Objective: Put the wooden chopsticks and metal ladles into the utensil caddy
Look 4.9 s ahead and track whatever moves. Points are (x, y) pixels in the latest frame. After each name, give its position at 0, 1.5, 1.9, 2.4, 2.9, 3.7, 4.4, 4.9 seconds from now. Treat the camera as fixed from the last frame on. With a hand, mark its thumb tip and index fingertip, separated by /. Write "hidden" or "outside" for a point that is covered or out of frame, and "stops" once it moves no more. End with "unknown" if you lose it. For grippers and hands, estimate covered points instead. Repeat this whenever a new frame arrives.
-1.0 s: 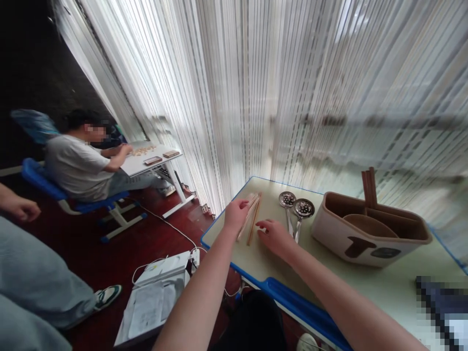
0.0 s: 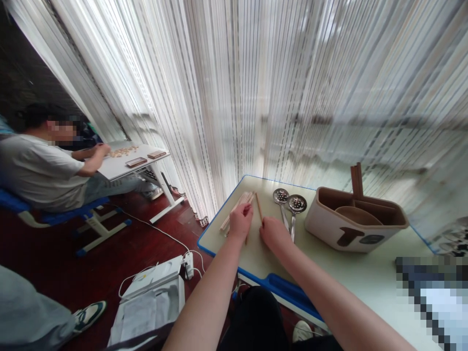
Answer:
brown wooden chopstick: (261, 216) (295, 175) (334, 155) (393, 146) (371, 163) (363, 176) (363, 181) (360, 183)
left hand: (252, 208)/(252, 204) (303, 175)/(297, 172) (349, 159)/(340, 155) (414, 150)/(406, 145) (387, 155)/(379, 154) (373, 153)/(367, 155) (371, 158)/(366, 158) (370, 161)/(362, 156)
right hand: (264, 226)/(263, 227) (298, 203)/(293, 204) (342, 187)/(334, 190) (395, 176)/(383, 175) (377, 184)/(368, 183) (366, 184)/(359, 182) (369, 190)/(361, 190) (371, 193)/(364, 195)

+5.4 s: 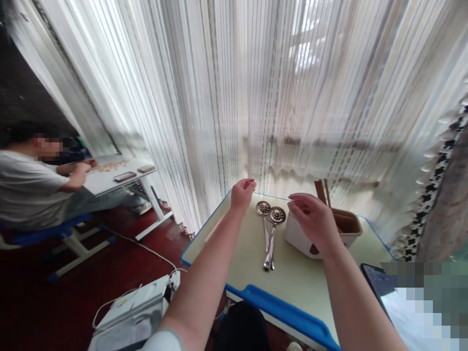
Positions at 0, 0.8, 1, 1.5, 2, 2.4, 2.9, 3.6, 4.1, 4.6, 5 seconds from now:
brown wooden chopstick: (232, 229) (232, 229) (234, 236) (246, 227) (247, 230) (243, 224) (231, 236) (228, 227) (244, 221) (297, 190) (337, 171)
left hand: (255, 183)/(254, 180) (220, 220)/(221, 214) (219, 223)/(219, 217) (219, 224)/(219, 218) (229, 228)/(230, 222) (228, 226)/(228, 220) (218, 220)/(218, 217) (223, 217)/(222, 213) (241, 206)/(241, 202) (304, 183)/(300, 179) (350, 163)/(345, 159)
right hand: (292, 204)/(289, 199) (234, 240)/(232, 243) (231, 240)/(228, 238) (247, 235)/(247, 234) (247, 233)/(247, 231) (242, 232)/(244, 229) (233, 246)/(233, 243) (229, 244)/(229, 244) (243, 233)/(243, 231) (301, 216)/(297, 217) (346, 190)/(340, 189)

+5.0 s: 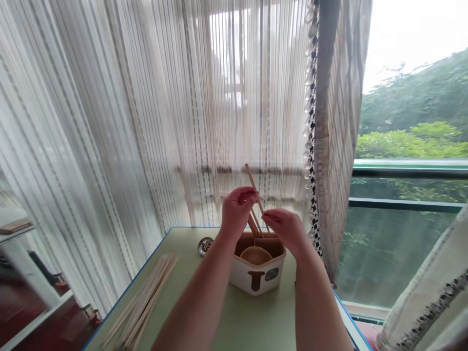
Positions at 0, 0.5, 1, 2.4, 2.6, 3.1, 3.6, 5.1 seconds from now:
brown wooden chopstick: (258, 199) (253, 205) (256, 211) (259, 224) (257, 224) (258, 223) hidden (260, 219)
left hand: (258, 195)/(256, 191) (253, 201)/(251, 198) (255, 202)/(255, 201) (258, 208)/(257, 209) (258, 208)/(257, 208) (260, 212)/(256, 207) (194, 222)/(192, 218) (126, 306)/(131, 297)
right hand: (264, 218)/(262, 216) (257, 219)/(255, 220) (261, 222)/(258, 221) (263, 232)/(262, 232) (262, 232)/(263, 232) (263, 234)/(261, 232) (241, 221)/(238, 212) (151, 316)/(146, 314)

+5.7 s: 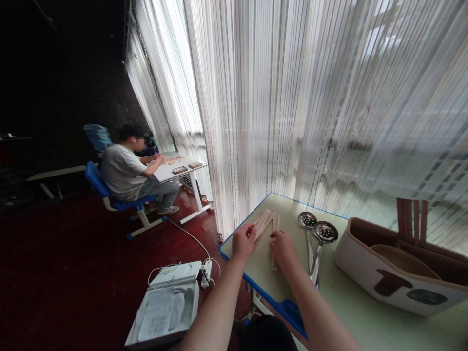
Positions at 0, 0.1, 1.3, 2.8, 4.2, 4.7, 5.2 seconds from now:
pale wooden chopstick: (277, 241) (277, 241) (364, 190) (353, 220) (354, 219) (352, 220) (353, 213)
left hand: (254, 228)/(256, 226) (254, 227)/(256, 225) (383, 182)/(375, 177) (361, 212)/(366, 209) (370, 204)/(367, 204) (363, 205)/(360, 205) (337, 188)/(327, 186)
right hand: (275, 241)/(270, 237) (278, 240)/(274, 233) (373, 208)/(366, 208) (365, 226)/(359, 231) (360, 222)/(362, 229) (360, 225)/(362, 232) (358, 217)/(360, 222)

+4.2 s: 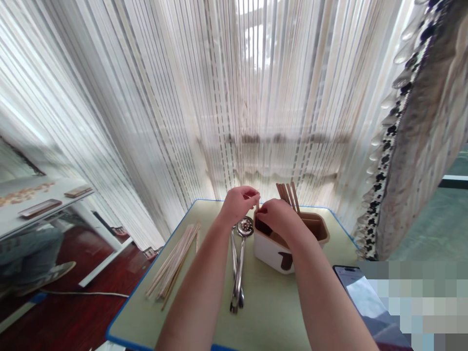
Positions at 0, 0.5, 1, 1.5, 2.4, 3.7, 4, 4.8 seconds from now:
pale wooden chopstick: (197, 241) (197, 241) (197, 241) (197, 241) (200, 263) (245, 202) (249, 186) (249, 200)
left hand: (260, 197)/(260, 196) (257, 198)/(256, 198) (228, 191)/(225, 188) (166, 239)/(167, 238) (168, 268)/(170, 258) (243, 197)/(241, 193) (251, 180)/(247, 180) (253, 188)/(251, 189)
right hand: (260, 213)/(263, 219) (261, 216)/(264, 220) (254, 212)/(257, 216) (187, 268)/(187, 264) (196, 275)/(200, 282) (259, 224)/(258, 221) (257, 201)/(254, 201) (255, 212)/(256, 215)

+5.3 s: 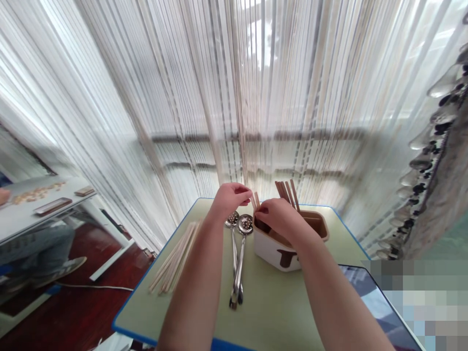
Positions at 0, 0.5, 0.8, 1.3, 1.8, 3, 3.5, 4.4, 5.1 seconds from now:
pale wooden chopstick: (254, 203) (257, 206) (257, 208) (257, 213) stops
pale wooden chopstick: hidden hidden hidden hidden (168, 283) (180, 270) (184, 283) (160, 288) (186, 264)
left hand: (255, 192)/(251, 193) (259, 198)/(254, 195) (259, 201)/(254, 198) (250, 203)/(244, 199) (181, 227)/(181, 223) (153, 266)/(157, 255) (156, 267)/(162, 257) (181, 279)/(183, 265) (189, 281)/(194, 272)
right hand: (259, 213)/(260, 217) (263, 218)/(265, 223) (263, 218)/(267, 223) (262, 217)/(265, 223) (195, 259)/(194, 258) (187, 284)/(189, 281) (188, 277)/(187, 283) (167, 281)/(169, 271) (191, 262)/(193, 250)

